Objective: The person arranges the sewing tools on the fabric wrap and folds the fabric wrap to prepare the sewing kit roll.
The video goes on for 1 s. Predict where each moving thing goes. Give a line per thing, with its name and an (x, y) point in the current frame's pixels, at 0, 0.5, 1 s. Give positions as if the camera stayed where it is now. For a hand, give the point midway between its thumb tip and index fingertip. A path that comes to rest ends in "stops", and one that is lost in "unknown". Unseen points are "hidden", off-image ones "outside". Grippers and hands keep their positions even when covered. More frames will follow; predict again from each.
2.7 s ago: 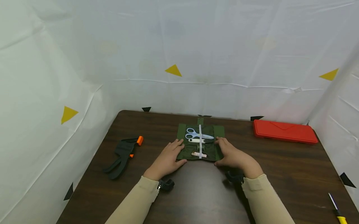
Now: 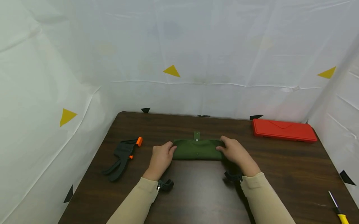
left hand: (176, 148) (178, 141) (198, 154)

